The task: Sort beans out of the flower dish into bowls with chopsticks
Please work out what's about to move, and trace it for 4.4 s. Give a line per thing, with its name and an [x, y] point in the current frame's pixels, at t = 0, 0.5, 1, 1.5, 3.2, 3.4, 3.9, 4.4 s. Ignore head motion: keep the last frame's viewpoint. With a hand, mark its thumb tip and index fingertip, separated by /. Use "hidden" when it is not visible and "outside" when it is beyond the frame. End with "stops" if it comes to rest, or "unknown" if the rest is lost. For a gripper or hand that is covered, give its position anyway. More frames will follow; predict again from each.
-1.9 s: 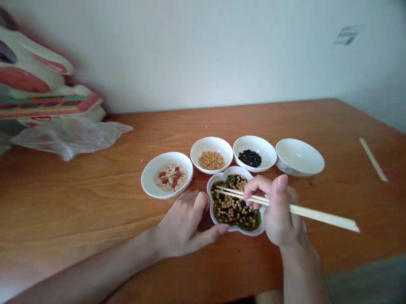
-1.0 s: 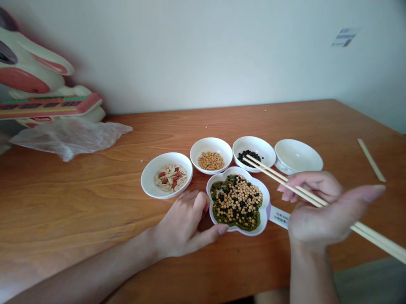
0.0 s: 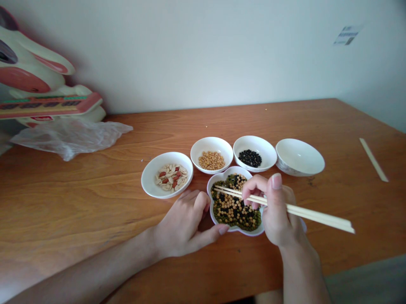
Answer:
pair of wooden chopsticks: [284, 208] [284, 207] [291, 210] [288, 208] [325, 205] [305, 209] [287, 206] [301, 210]
right hand: [275, 178]/[245, 205] [274, 179]/[245, 205] [282, 180]/[250, 206] [279, 178]/[248, 205] [366, 178]/[283, 191] [299, 178]/[256, 204] [285, 178]/[249, 205] [298, 179]/[254, 204]

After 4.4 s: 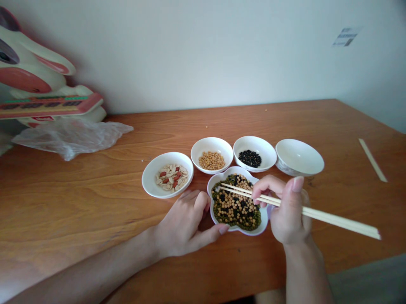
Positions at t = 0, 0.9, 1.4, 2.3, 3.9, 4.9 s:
pair of wooden chopsticks: [300, 209] [323, 208] [286, 206] [282, 205] [325, 206] [297, 204]
right hand: [297, 179]/[254, 204] [379, 186]/[283, 192] [279, 177]/[247, 206] [273, 177]/[245, 205] [376, 183]/[288, 190] [291, 174]/[255, 194]

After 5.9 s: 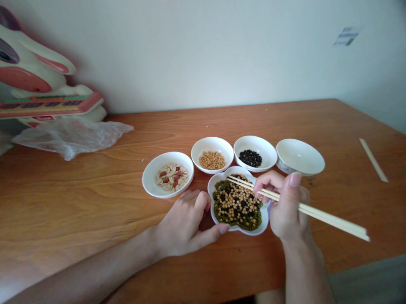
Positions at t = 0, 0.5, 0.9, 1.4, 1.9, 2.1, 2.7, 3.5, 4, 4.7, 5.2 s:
pair of wooden chopsticks: [298, 206] [296, 206] [296, 205] [328, 213] [313, 210] [307, 209] [290, 209] [297, 213] [289, 210] [323, 214] [332, 213]
right hand: [292, 176]/[254, 196] [289, 176]/[254, 196] [290, 175]/[254, 196] [383, 204]/[281, 196] unknown

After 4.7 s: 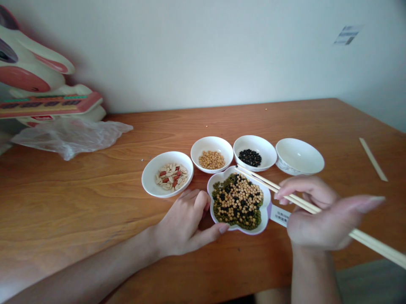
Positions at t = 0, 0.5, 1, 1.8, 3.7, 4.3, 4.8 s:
pair of wooden chopsticks: [322, 214] [331, 212] [329, 207] [301, 205] [323, 210] [318, 212] [318, 212]
right hand: [373, 198]/[277, 200] outside/[309, 198] [384, 188]/[290, 189] [301, 178]/[258, 202] [381, 194]/[282, 195] [326, 185]/[270, 207] [325, 184]/[268, 207]

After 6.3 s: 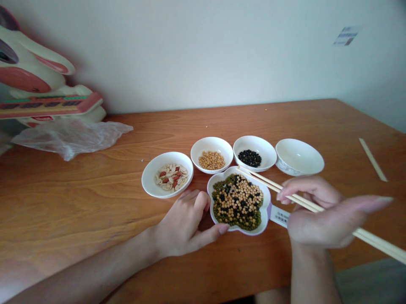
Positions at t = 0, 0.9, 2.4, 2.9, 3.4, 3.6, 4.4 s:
pair of wooden chopsticks: [323, 213] [321, 210] [325, 215] [314, 207] [306, 204] [320, 209] [320, 214]
right hand: [384, 193]/[283, 197] [325, 179]/[268, 199] outside/[288, 197] [324, 177]/[265, 199] [307, 175]/[261, 200] [334, 178]/[268, 197] [337, 179]/[266, 193]

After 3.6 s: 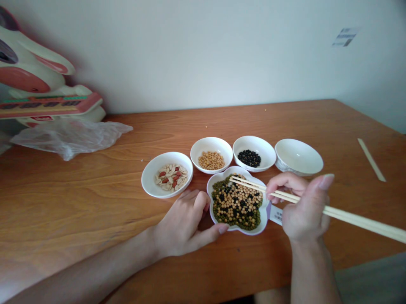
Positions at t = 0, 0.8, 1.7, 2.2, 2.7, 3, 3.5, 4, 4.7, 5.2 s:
pair of wooden chopsticks: [318, 209] [319, 213] [300, 202] [311, 207] [332, 207] [323, 215] [303, 204] [312, 206] stops
right hand: [332, 177]/[268, 196] [335, 178]/[266, 192] [299, 172]/[257, 195] [313, 176]/[261, 195] [403, 189]/[298, 184] [334, 182]/[271, 195] [301, 174]/[260, 193] [305, 173]/[265, 195] [309, 175]/[264, 195] [308, 177]/[264, 196]

